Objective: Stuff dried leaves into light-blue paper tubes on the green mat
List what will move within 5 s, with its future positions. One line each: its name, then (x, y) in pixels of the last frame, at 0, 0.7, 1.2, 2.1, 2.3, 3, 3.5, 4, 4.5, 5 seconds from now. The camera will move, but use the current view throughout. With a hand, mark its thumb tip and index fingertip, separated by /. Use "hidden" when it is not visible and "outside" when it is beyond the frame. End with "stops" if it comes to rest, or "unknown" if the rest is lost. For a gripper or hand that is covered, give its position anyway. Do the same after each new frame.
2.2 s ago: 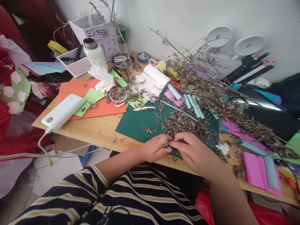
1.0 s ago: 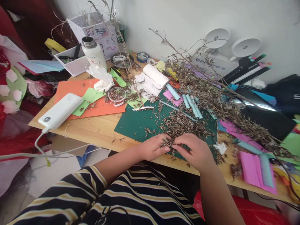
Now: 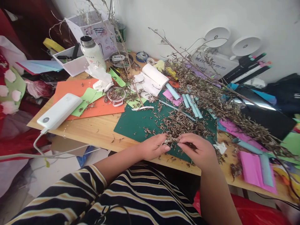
right hand: (180, 143)/(179, 144) (198, 143)/(197, 132) (166, 139)/(165, 143) (171, 151)/(166, 150) (178, 147)/(172, 139) (174, 144)/(170, 144) (164, 153)/(166, 151) (174, 152)/(172, 156) (193, 130)/(192, 125) (171, 137)/(174, 130)

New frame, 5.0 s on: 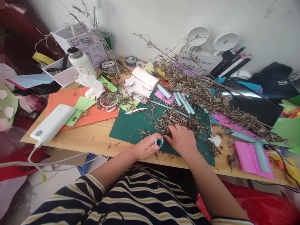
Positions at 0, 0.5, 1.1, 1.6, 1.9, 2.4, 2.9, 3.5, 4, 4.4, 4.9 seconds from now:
pinch of dried leaves: hidden (171, 135) (178, 130) (160, 138) (159, 143) (158, 140) (158, 140) (156, 137) (151, 143) (149, 145) (161, 143)
left hand: (158, 147)/(162, 145) (158, 147)/(162, 145) (159, 147)/(162, 145) (158, 148)/(161, 146) (159, 148)/(160, 145) (159, 148)/(157, 147) (159, 149)/(161, 147) (159, 149)/(168, 143) (159, 149)/(163, 146) stops
right hand: (166, 136)/(169, 129) (172, 136)/(170, 130) (174, 130)/(172, 128) (163, 140)/(161, 138) (164, 147)/(158, 142) (163, 147)/(158, 143) (162, 144)/(161, 145) (160, 144)/(158, 142) (164, 149)/(159, 146) (161, 149)/(158, 145) (146, 130)/(142, 130)

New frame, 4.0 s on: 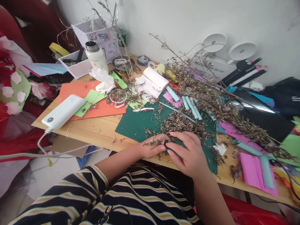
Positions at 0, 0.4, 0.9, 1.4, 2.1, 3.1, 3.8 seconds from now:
pinch of dried leaves: (158, 142) (156, 143) (167, 143) (168, 143) (172, 140) (165, 142) hidden
right hand: (170, 150)/(166, 146) (168, 149)/(165, 145) (154, 129)/(149, 128) (161, 120)/(157, 122) (190, 142)/(186, 137) (174, 150)/(168, 146) (170, 144)/(166, 144)

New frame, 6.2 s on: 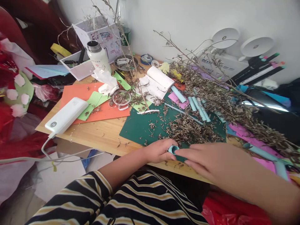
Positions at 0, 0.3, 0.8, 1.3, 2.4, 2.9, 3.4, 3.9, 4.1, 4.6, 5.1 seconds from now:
clump of dried leaves: hidden hidden hidden (188, 135) (185, 131) (190, 129) (177, 151) (179, 145) (183, 140) (182, 136) (184, 138)
left hand: (176, 159)/(177, 151) (177, 159)/(176, 150) (176, 158)/(175, 151) (177, 157)/(175, 151) (177, 157)/(175, 151) (178, 158)/(176, 150) (176, 154)/(176, 152) (185, 151)/(181, 148) (188, 147)/(184, 144) (183, 141)/(183, 143) (184, 140)/(182, 143)
right hand: (188, 159)/(180, 157) (182, 154)/(182, 158) (201, 126)/(198, 121) (186, 136)/(186, 131) (185, 133)/(182, 131) (191, 134)/(188, 133) (184, 155)/(177, 148) (184, 147)/(183, 143) (188, 140)/(187, 137) (189, 144)/(183, 141) (191, 142)/(189, 139)

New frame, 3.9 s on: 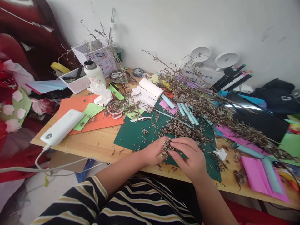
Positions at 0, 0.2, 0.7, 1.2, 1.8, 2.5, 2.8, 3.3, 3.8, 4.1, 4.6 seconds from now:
clump of dried leaves: (166, 148) (171, 143) (170, 140) stops
left hand: (172, 153)/(171, 151) (176, 149)/(174, 148) (171, 144)/(173, 146) (172, 143)/(172, 146) (171, 146)/(176, 136) (173, 146)/(179, 131) (173, 146)/(179, 131) (174, 147)/(180, 133) (174, 146)/(182, 137) (174, 147)/(182, 137) (173, 145)/(180, 137)
right hand: (171, 150)/(169, 145) (176, 143)/(174, 140) (176, 147)/(171, 144) (178, 145)/(176, 142) (181, 145)/(171, 143) (176, 142)/(173, 143) (179, 149)/(173, 144) (178, 143)/(176, 144) (178, 147)/(172, 144) (178, 142)/(178, 142) (176, 146)/(171, 142)

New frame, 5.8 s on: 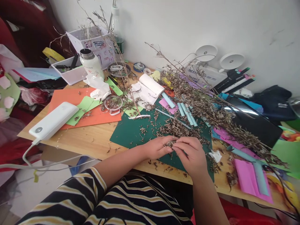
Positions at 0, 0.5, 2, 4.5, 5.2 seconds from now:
clump of dried leaves: (170, 144) (167, 143) (164, 146) hidden hidden
left hand: (173, 150)/(180, 142) (169, 151)/(178, 136) (172, 153)/(175, 147) unknown
right hand: (176, 145)/(173, 146) (173, 150)/(169, 149) (168, 147)/(166, 142) (163, 150)/(161, 151) (158, 166)/(156, 165)

